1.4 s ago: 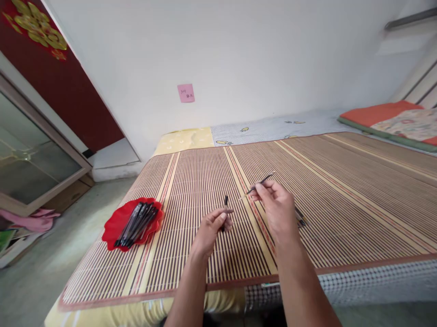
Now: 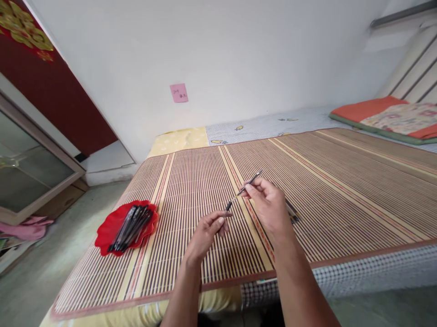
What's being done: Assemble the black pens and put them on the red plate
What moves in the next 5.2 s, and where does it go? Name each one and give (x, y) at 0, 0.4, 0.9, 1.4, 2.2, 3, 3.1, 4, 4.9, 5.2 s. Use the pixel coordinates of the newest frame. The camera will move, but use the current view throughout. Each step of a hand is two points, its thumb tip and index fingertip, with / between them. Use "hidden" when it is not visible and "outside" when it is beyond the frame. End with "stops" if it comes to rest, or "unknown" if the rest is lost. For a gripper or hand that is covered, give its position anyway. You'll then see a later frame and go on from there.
clear pen barrel with black ends: (225, 217) (224, 219) (225, 219) (227, 222) (227, 222) (226, 224) (225, 225) (226, 228) (217, 218) (217, 217)
pen refill with black grip and tip: (247, 185) (233, 194) hidden hidden hidden hidden hidden hidden hidden hidden
left hand: (226, 217)/(234, 214) (225, 217)/(235, 214) (227, 216)/(236, 216) (229, 219)/(238, 218) (229, 219)/(238, 219) (233, 223)/(230, 223) (235, 225)/(226, 225) (236, 227)/(223, 228) (223, 214)/(215, 221) (223, 213)/(217, 220)
right hand: (246, 184)/(245, 186) (234, 194)/(232, 194) (235, 194)/(229, 192) (232, 196)/(233, 199) (233, 197)/(230, 197) (226, 198)/(231, 202) (225, 198)/(230, 203) (224, 200)/(228, 204) (244, 202)/(244, 200) (248, 205)/(244, 200)

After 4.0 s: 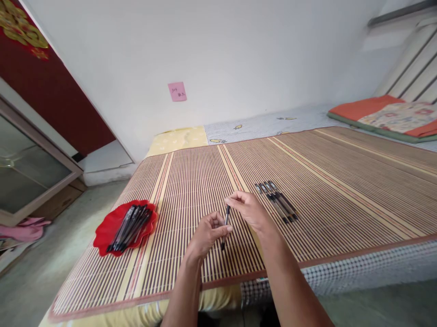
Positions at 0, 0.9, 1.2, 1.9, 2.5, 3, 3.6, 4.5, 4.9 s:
clear pen barrel with black ends: (225, 227) (216, 217) (216, 216) (221, 219) (222, 220) (202, 211) (126, 224) hidden hidden
clear and black pen cap: hidden hidden (243, 200) (243, 187) (231, 201) hidden hidden hidden hidden
left hand: (236, 226)/(223, 227) (223, 213)/(214, 220) (222, 212)/(217, 219) (226, 216)/(224, 219) (227, 218)/(225, 221) (201, 213)/(201, 216) (133, 227)/(131, 228) (192, 206)/(194, 208) (184, 207)/(185, 208)
right hand: (224, 199)/(227, 203) (243, 201)/(244, 199) (247, 204)/(244, 199) (245, 186)/(245, 182) (233, 198)/(232, 195) (238, 190)/(237, 191) (235, 196)/(234, 196) (235, 212)/(231, 218) (281, 203)/(276, 206)

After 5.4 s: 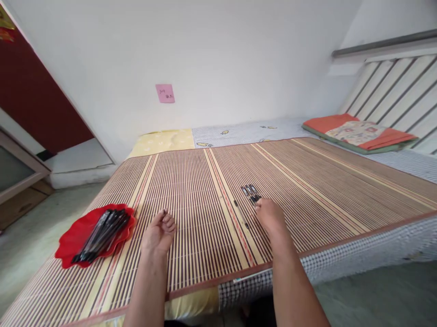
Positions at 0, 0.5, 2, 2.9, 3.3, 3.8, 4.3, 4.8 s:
clear pen barrel with black ends: (241, 214) (241, 214) (216, 205) (205, 223) (210, 216) (204, 217) (208, 221) (210, 224)
pen refill with black grip and tip: hidden hidden hidden hidden (221, 226) (229, 198) stops
left hand: (165, 210)/(166, 212) (166, 211)/(167, 212) (216, 226)/(211, 228) (209, 216)/(208, 224) (212, 216)/(214, 221) (208, 215)/(213, 214) (213, 220)/(219, 217) (215, 221)/(222, 222)
right hand: (259, 206)/(255, 208) (253, 212)/(252, 214) (214, 194)/(211, 199) unknown

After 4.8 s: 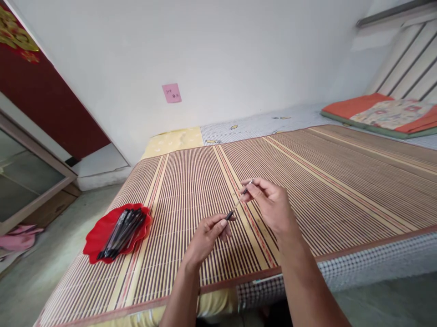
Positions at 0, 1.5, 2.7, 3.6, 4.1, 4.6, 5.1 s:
clear pen barrel with black ends: (225, 223) (222, 230) (221, 232) (214, 222) (209, 219) (213, 222) (223, 225)
clear and black pen cap: hidden hidden hidden hidden (250, 193) (239, 199) (241, 187)
left hand: (229, 219)/(237, 220) (228, 216)/(228, 222) (231, 222)/(221, 218) (220, 212)/(215, 220) (212, 207)/(210, 217) (218, 210)/(217, 215) (230, 217)/(227, 221)
right hand: (246, 183)/(241, 185) (228, 204)/(230, 206) (216, 205)/(222, 210) (238, 191)/(237, 196) (251, 196)/(251, 196) (236, 203)/(235, 202) (237, 186)/(238, 189)

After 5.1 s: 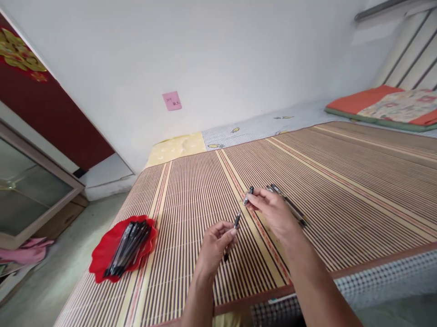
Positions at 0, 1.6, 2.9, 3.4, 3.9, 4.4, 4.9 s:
clear pen barrel with black ends: (231, 238) (128, 234) hidden hidden hidden hidden hidden
clear pen barrel with black ends: hidden hidden (300, 202) (272, 214) (272, 214) (272, 214) (259, 215)
left hand: (238, 228)/(236, 233) (130, 234)/(127, 242) (186, 219)/(183, 223) (190, 219)/(188, 221) (190, 219)/(189, 222) (191, 220)/(192, 221) (200, 218)/(200, 223)
right hand: (244, 195)/(245, 197) (246, 198)/(245, 201) (291, 206)/(288, 210) (291, 206)/(287, 211) (286, 208)/(282, 211) (267, 212)/(267, 216) (257, 215)/(257, 213)

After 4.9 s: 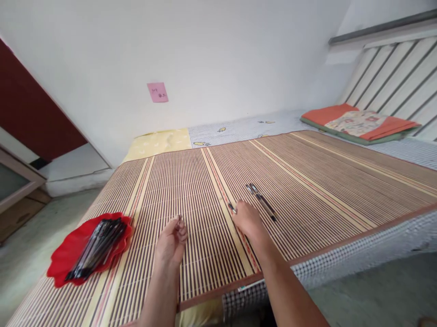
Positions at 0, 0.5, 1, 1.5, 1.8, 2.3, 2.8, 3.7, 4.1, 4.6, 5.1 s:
clear pen barrel with black ends: (233, 212) (208, 222) (194, 222) (199, 226) (203, 227) (205, 225) hidden hidden hidden (221, 227) (228, 225)
pen refill with black grip and tip: (242, 208) (237, 209) (242, 210) (237, 187) (235, 188) (229, 193) (223, 202) hidden hidden hidden hidden
left hand: (180, 216)/(179, 220) (210, 221)/(211, 222) (209, 222)/(206, 222) (217, 228)/(215, 229) (220, 230)/(217, 230) (219, 230)/(219, 228) (218, 229)/(219, 229) (220, 231)/(219, 232) (221, 231)/(219, 232) (219, 230)/(217, 231) (218, 229)/(212, 230)
right hand: (235, 212)/(236, 211) (210, 214)/(209, 213) (244, 210)/(244, 213) (234, 190)/(235, 189) (232, 191)/(233, 192) (224, 202)/(227, 202) (227, 199)/(219, 196) (222, 203)/(223, 206) (221, 204)/(224, 207) (216, 203)/(221, 207) (216, 201)/(219, 204)

